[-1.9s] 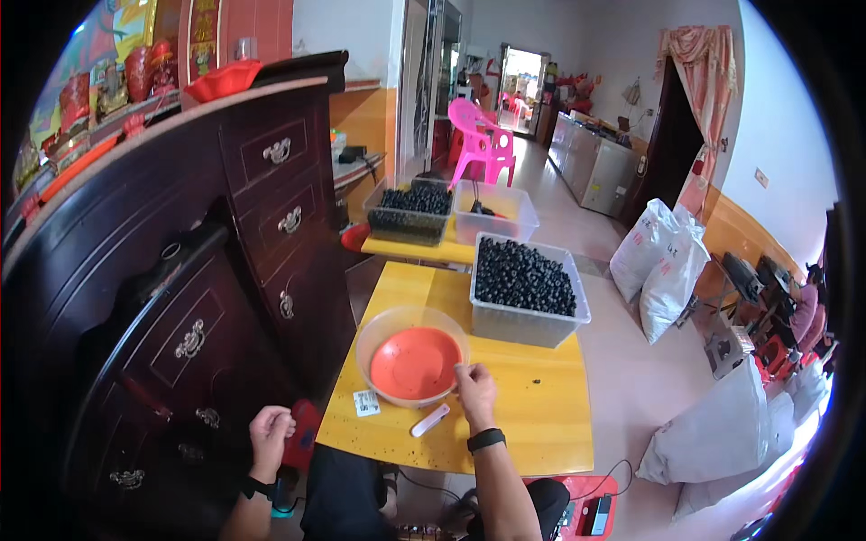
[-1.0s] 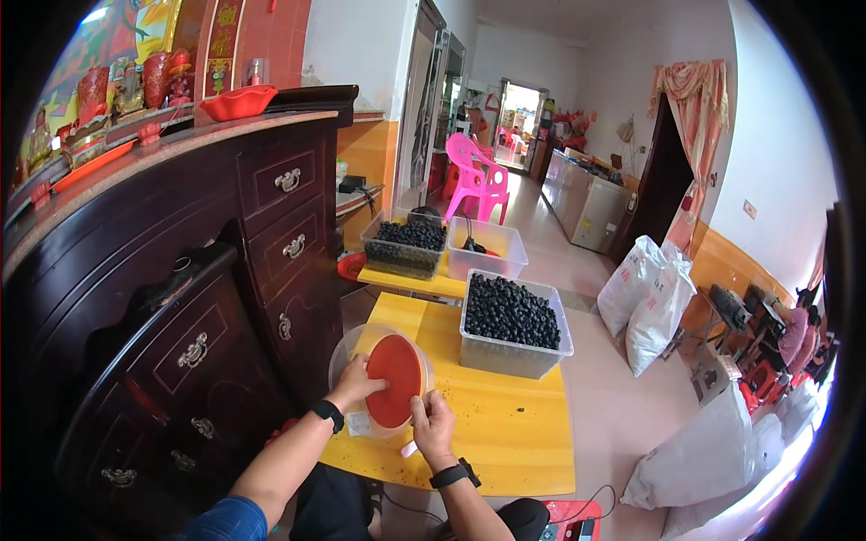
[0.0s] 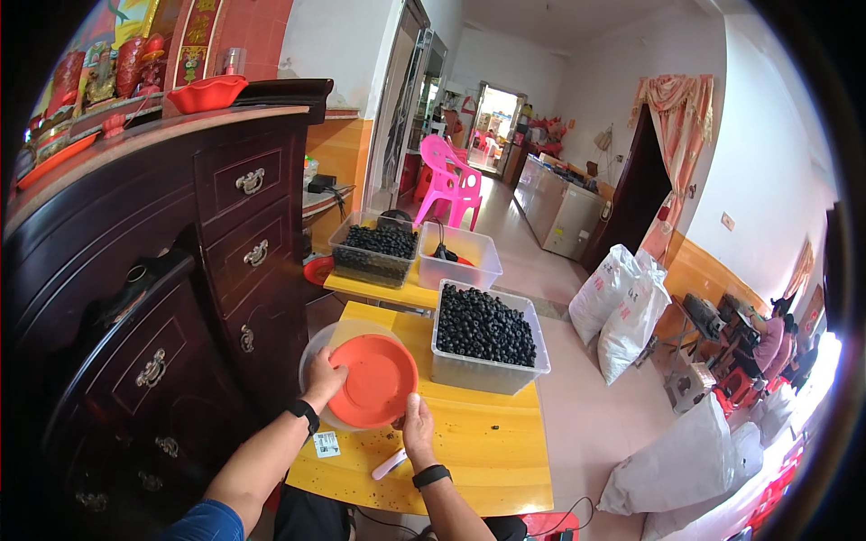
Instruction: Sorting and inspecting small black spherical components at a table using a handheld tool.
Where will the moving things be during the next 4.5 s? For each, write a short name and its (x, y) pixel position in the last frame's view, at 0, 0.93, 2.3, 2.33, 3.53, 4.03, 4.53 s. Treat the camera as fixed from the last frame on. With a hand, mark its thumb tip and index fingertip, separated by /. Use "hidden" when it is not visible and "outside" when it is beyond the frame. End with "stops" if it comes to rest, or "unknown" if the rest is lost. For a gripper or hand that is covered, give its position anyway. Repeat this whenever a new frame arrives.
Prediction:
orange-red plastic plate: (371, 380) (373, 313) (448, 336) (453, 337) (449, 338) (475, 365) (445, 477)
large clear bin full of black beads: (487, 338) (487, 338) (490, 362) (492, 362) (484, 361) stops
small heap of black beads: hidden hidden hidden hidden (468, 340) (479, 365) (446, 478)
left hand: (343, 365)/(334, 349) (343, 323)/(351, 312) (440, 333)/(442, 318) (443, 336)/(446, 322) (443, 351)/(445, 336) (445, 381)/(450, 361) (416, 485)/(425, 461)
right hand: (415, 394)/(400, 406) (475, 369)/(490, 354) (464, 396)/(470, 392) (465, 396)/(470, 392) (470, 332)/(483, 324) (552, 369)/(546, 355) (491, 486)/(494, 473)

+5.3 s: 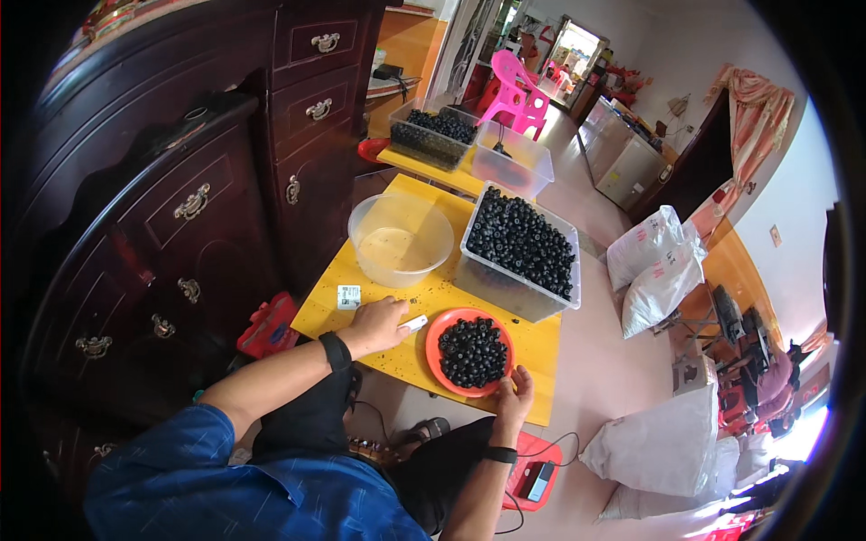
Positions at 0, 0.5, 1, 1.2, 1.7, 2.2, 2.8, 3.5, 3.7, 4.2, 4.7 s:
small white-handled knife: (411, 325) (408, 336) (391, 392) (390, 393) (376, 393) (368, 414) (359, 425) (363, 428) (389, 430) (468, 448) (507, 470)
black square hub box with cables: hidden hidden hidden hidden (508, 463) (508, 463) (513, 463) (530, 459) (543, 463) (557, 474) (558, 472)
left hand: (411, 332)/(403, 317) (399, 347)/(393, 343) (388, 397)/(389, 397) (386, 396)/(387, 395) (372, 397)/(371, 394) (383, 413)/(385, 415) (369, 430)/(374, 426) (371, 435)/(376, 431) (395, 448)/(393, 436) (469, 466)/(470, 454) (537, 475)/(527, 474)
right hand: (504, 378)/(518, 367) (493, 401)/(495, 395) (382, 406)/(380, 408) (386, 405)/(384, 411) (409, 396)/(405, 403) (521, 441)/(524, 438) (491, 467)/(520, 455) (514, 462)/(529, 449) (537, 469)/(549, 452) (557, 490)/(567, 465) (556, 492)/(566, 462)

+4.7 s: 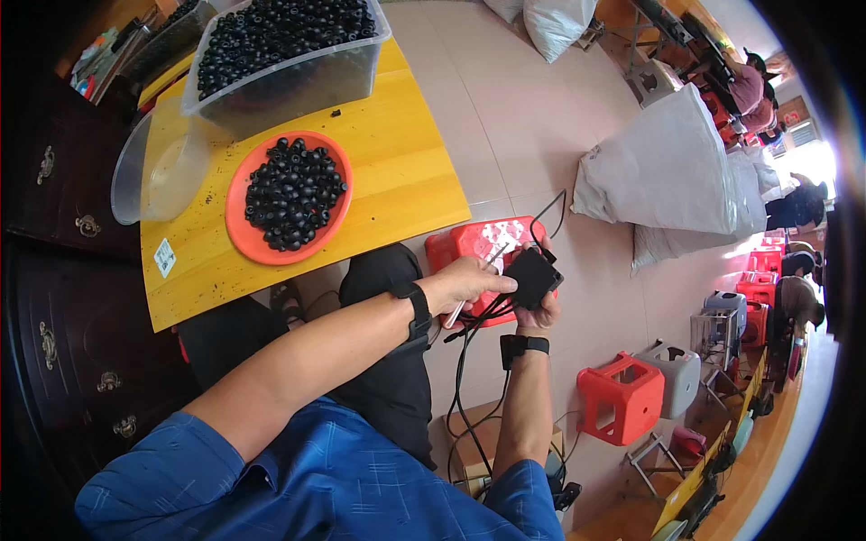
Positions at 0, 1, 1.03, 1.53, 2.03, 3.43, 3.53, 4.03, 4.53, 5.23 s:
small white-handled knife: (467, 296) (474, 302) (477, 305) (476, 295) (476, 307) (469, 328) (470, 328) (470, 318) (475, 308) (486, 311)
black square hub box with cables: (529, 277) (525, 263) (529, 264) (521, 247) (515, 264) (499, 274) (498, 275) (496, 269) (501, 253) (502, 253)
black and silver power bank: (552, 275) (530, 279) stops
left hand: (511, 283)/(500, 284) (521, 279)/(510, 265) (522, 280)/(511, 266) (515, 260)/(508, 263) (512, 277)/(499, 271) (488, 285)/(482, 292) (489, 287)/(482, 288) (482, 291)/(477, 288) (485, 299)/(485, 299) (504, 297)/(501, 295)
right hand: (549, 295)/(543, 241) (492, 408)/(459, 378) (411, 483)/(366, 453) (447, 397)/(421, 417) (436, 365)/(435, 366) (454, 327)/(455, 322) (455, 328)/(456, 324) (473, 331)/(470, 329) (493, 322)/(497, 316) (478, 326)/(483, 322)

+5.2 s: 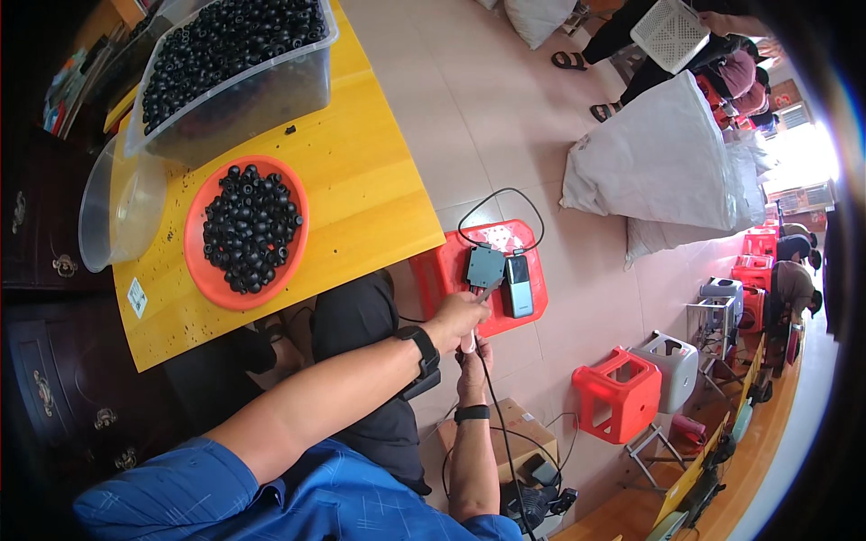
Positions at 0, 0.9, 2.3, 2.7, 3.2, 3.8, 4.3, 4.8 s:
small white-handled knife: (472, 326) (456, 323) (270, 345) (218, 335) (208, 325) (198, 330) (207, 320) (203, 342)
black square hub box with cables: (486, 266) (480, 273) (469, 287) stops
single black bead: hidden hidden hidden hidden hidden (238, 301) (230, 316) (240, 322)
left hand: (490, 311)/(487, 309) (475, 304)/(467, 305) (282, 371)/(277, 352) (221, 344)/(233, 349) (218, 332)/(222, 345) (209, 342)/(205, 326) (219, 332)/(219, 309) (220, 355)/(217, 340)
right hand: (466, 338)/(470, 333) (431, 349)/(426, 345) (282, 333)/(286, 348) (275, 252)/(283, 236) (276, 234)/(285, 230) (243, 284)/(229, 291) (240, 314)/(234, 314) (247, 317)/(235, 310)

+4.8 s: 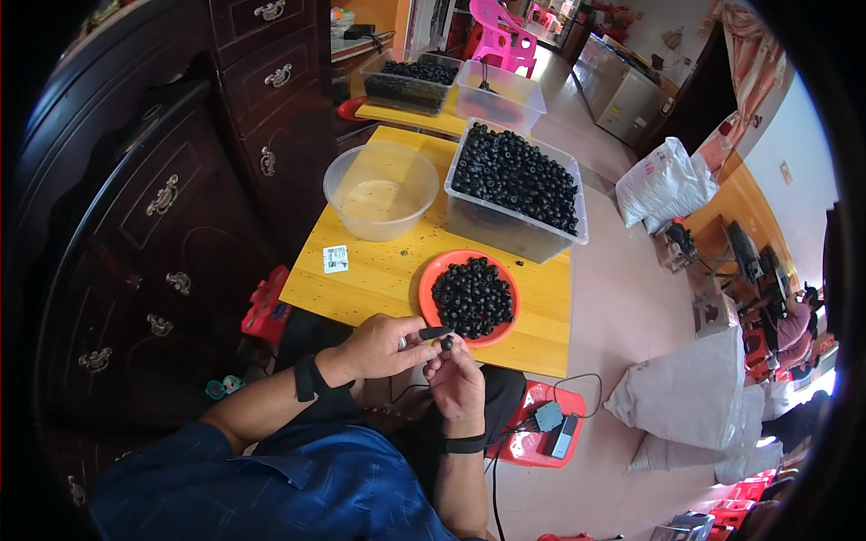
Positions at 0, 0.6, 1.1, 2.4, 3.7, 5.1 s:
single black bead: (447, 344) (449, 343) (443, 343) hidden (441, 343) (427, 334)
left hand: (433, 351)/(428, 342) (435, 347)/(418, 343) (431, 349)/(434, 332) (438, 363)/(425, 346) (436, 358)/(425, 340) (431, 346)/(438, 326)
right hand: (458, 344)/(446, 335) (463, 345)/(451, 336) (459, 343)/(448, 337) (449, 345)/(439, 338) (449, 342)/(441, 338) (440, 328)/(438, 329)

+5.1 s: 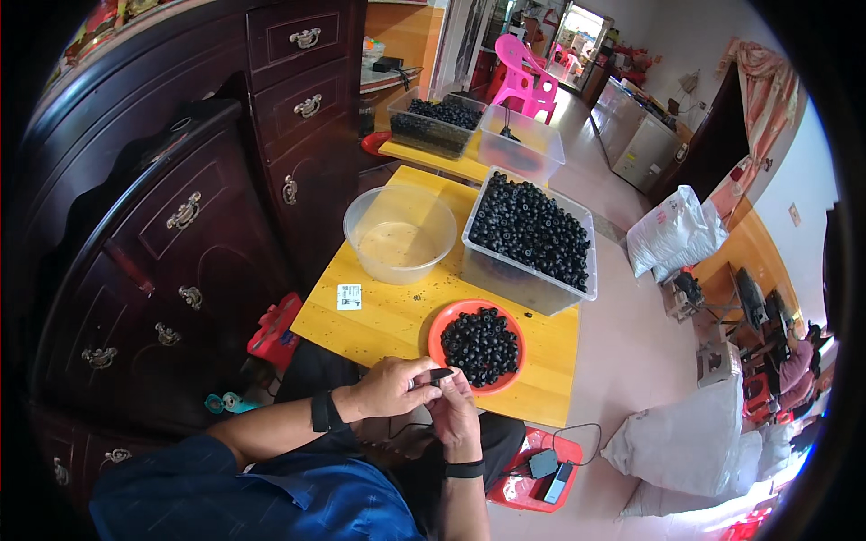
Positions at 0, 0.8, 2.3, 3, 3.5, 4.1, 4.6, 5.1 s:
small white-handled knife: (428, 377) (396, 285) (478, 476) (473, 431) (470, 435) (476, 450) (482, 464) (530, 441)
single black bead: (436, 383) (391, 244) stops
single black bead: hidden hidden (538, 361) (588, 377) (589, 375) (557, 361) hidden hidden
left hand: (436, 390)/(445, 372) (405, 297)/(395, 293) (480, 474)/(487, 462) (477, 456)/(489, 438) (493, 467)/(506, 446) (487, 446)/(490, 433) (488, 461)/(513, 456) (514, 442)/(512, 438)
right hand: (447, 374)/(444, 374) (482, 376)/(487, 368) (538, 365)/(544, 359) (592, 382)/(592, 373) (591, 382)/(592, 371) (552, 364)/(560, 358) (475, 360)/(480, 351) (445, 360)/(447, 346)

